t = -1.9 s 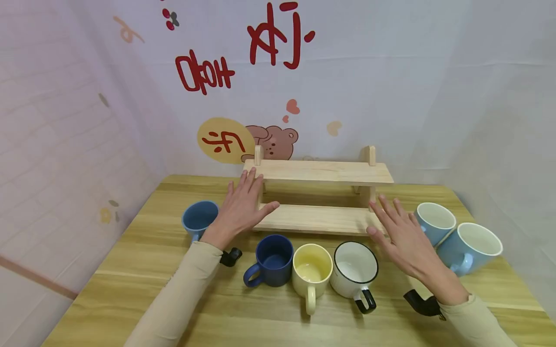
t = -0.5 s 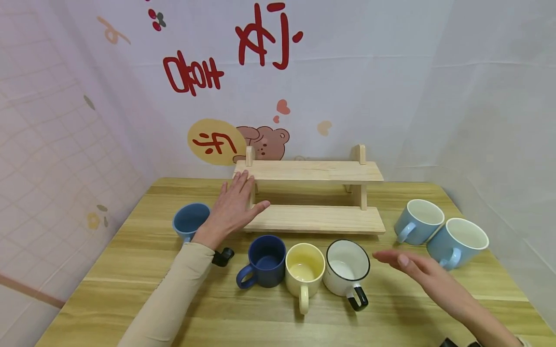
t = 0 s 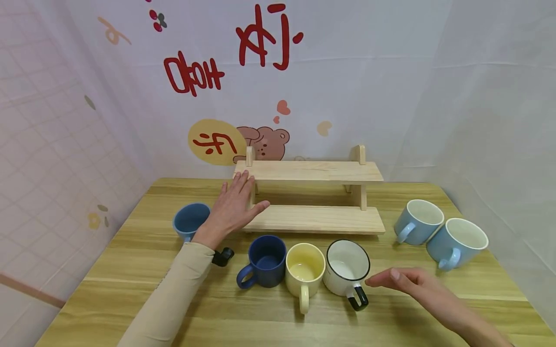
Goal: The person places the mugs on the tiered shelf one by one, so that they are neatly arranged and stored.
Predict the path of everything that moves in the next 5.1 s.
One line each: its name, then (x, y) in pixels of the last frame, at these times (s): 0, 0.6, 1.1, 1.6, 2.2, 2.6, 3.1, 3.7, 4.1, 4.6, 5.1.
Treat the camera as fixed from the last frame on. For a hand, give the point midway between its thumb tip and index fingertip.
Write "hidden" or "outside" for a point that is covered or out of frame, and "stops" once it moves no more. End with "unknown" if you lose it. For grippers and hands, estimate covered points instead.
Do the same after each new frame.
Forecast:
white mug with black rim and handle: (347, 268) (347, 268) (346, 266) (355, 246) (360, 214) (360, 192) (359, 170) (352, 159) (348, 156) stops
right hand: (384, 278) (362, 298) (364, 297) (378, 276) (380, 242) (377, 219) (371, 191) (361, 173) (355, 167) (350, 163) (361, 171)

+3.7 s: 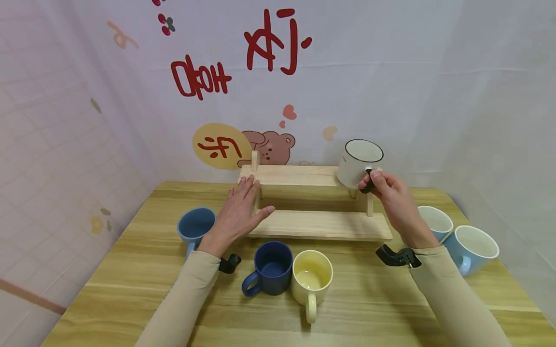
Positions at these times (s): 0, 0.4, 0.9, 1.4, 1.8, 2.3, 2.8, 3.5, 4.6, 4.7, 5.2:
right hand: (369, 178) (363, 172) (358, 168) (369, 176) (373, 194) (360, 235) (350, 272) (338, 299) (315, 314) (314, 315) (325, 313)

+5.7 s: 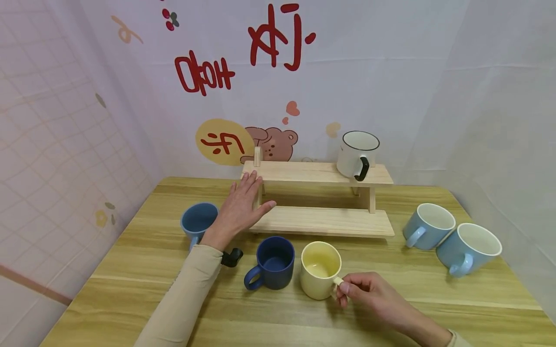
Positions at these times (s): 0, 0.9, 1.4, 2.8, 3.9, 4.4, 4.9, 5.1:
pale yellow mug: (321, 270) (330, 239) (331, 216) (323, 166) (325, 154) stops
right hand: (342, 296) (352, 261) (351, 238) (329, 182) (323, 164) (318, 162) (324, 169) (334, 182)

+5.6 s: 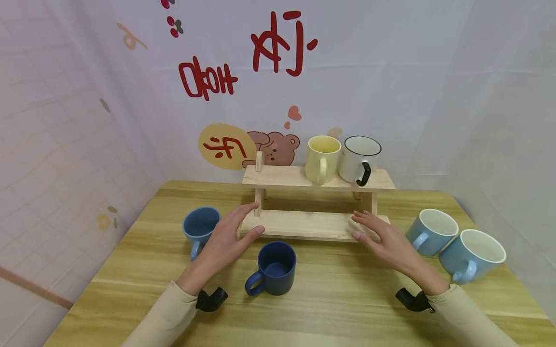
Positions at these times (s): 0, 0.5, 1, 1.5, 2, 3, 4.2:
dark navy blue mug: (276, 268) (276, 268) (276, 268) (276, 269) (277, 266) (274, 216) (288, 156)
left hand: (261, 217) (249, 246) (249, 271) (256, 285) (255, 284) (255, 238) (286, 170)
right hand: (354, 228) (361, 244) stops

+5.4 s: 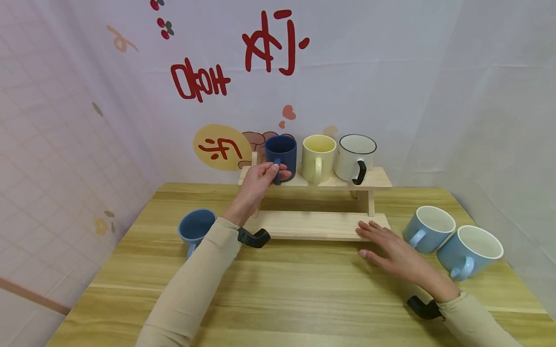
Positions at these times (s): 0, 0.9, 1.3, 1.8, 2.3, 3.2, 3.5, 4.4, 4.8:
medium blue mug: (196, 229) (196, 229) (196, 229) (196, 229) (196, 229) (196, 229) (196, 229) (200, 236) (206, 236)
left hand: (282, 167) (263, 179) (239, 191) (207, 203) (179, 217) (167, 243) (181, 253) (196, 256) (190, 255)

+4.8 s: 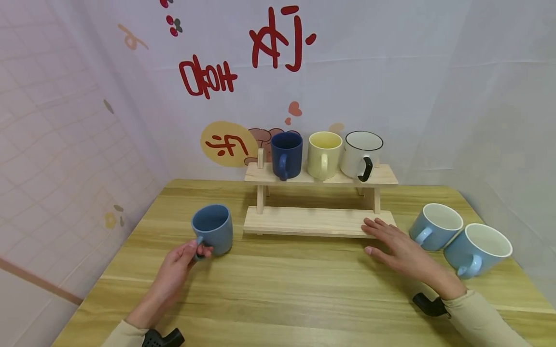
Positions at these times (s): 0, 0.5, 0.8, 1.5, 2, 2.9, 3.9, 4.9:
medium blue mug: (213, 229) (224, 220) (238, 216) (267, 208) (276, 204) stops
left hand: (198, 249) (206, 245) (219, 240) (255, 229) (268, 224) (252, 216) (251, 231) (250, 225)
right hand: (366, 240) (366, 241) (366, 241) (367, 240) (365, 240) (365, 239) (366, 238) (427, 245)

